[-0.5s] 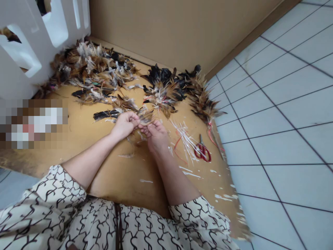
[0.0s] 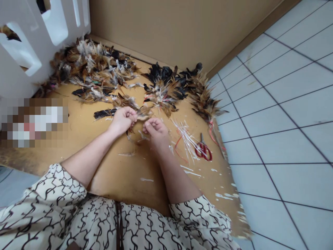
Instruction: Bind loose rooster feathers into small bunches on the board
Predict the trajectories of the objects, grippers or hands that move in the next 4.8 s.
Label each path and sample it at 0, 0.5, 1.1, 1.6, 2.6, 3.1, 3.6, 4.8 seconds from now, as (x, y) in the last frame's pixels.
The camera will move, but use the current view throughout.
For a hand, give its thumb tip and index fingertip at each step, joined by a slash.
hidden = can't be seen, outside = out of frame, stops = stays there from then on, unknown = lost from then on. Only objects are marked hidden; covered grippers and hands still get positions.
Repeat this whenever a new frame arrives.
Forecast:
small bunch of brown feathers: (143, 115) (141, 114) (140, 113) (140, 113) (149, 123) (148, 122) (147, 122) (149, 119)
left hand: (138, 117)/(136, 116) (135, 114)/(133, 113) (134, 113)/(132, 113) (135, 114)/(133, 113) (141, 126)/(141, 127) (139, 123)/(139, 124) (139, 123)/(139, 123) (143, 122)/(141, 121)
right hand: (143, 122)/(146, 124) (133, 140)/(130, 144) (127, 153)/(125, 156) (125, 154)/(124, 159) (132, 132)/(139, 139) (139, 126)/(141, 127) (139, 123)/(143, 128) (138, 123)/(138, 126)

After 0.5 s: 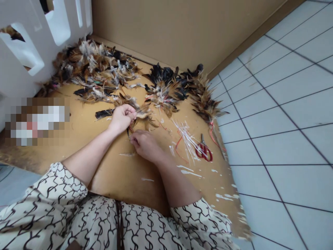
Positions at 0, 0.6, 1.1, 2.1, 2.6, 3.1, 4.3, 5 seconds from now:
small bunch of brown feathers: (142, 114) (141, 113) (142, 113) (150, 123) (149, 122) (149, 122) (150, 119) (152, 117)
left hand: (137, 114)/(135, 113) (135, 113)/(134, 113) (136, 114)/(134, 113) (142, 126)/(142, 127) (140, 123)/(140, 124) (140, 123)/(140, 123) (144, 122)/(142, 121) (145, 126)/(143, 124)
right hand: (134, 140)/(131, 144) (128, 152)/(125, 156) (126, 154)/(125, 158) (133, 132)/(140, 139) (140, 126)/(142, 127) (141, 123)/(144, 128) (140, 123)/(139, 126) (143, 121)/(146, 126)

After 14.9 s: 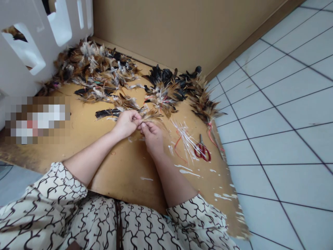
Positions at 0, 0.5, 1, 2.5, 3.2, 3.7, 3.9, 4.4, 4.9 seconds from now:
tuft of dark brown feathers: hidden hidden (118, 113) (123, 113) (125, 110) (125, 123) (125, 123) (125, 124) (130, 120)
left hand: (141, 121)/(141, 122) (141, 123)/(142, 125) (145, 124)/(145, 126) (119, 114)/(122, 115) (124, 110)/(124, 106) (126, 111)/(126, 108) (124, 113)/(126, 114) (120, 128)/(122, 128) (123, 117)/(125, 118)

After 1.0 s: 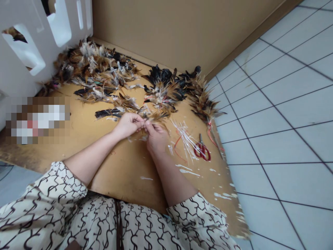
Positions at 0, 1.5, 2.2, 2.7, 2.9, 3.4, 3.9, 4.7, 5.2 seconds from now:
small bunch of brown feathers: (153, 118) (149, 117) (149, 117) (147, 118) (147, 119) (146, 119) (146, 119) stops
tuft of dark brown feathers: (118, 112) (123, 113) (124, 109) (125, 123) (125, 123) (125, 124) (130, 120) (133, 116) (130, 123)
left hand: (145, 124)/(145, 126) (119, 114)/(122, 115) (124, 110)/(124, 105) (126, 111)/(125, 108) (124, 113)/(125, 113) (119, 128)/(121, 128) (123, 116)/(125, 118) (128, 115)/(130, 116) (132, 118)/(133, 116)
right hand: (145, 119)/(144, 125) (142, 120)/(142, 125) (141, 121)/(141, 126) (140, 122)/(139, 126) (140, 121)/(139, 126) (139, 122)/(139, 126) (139, 122)/(138, 127) stops

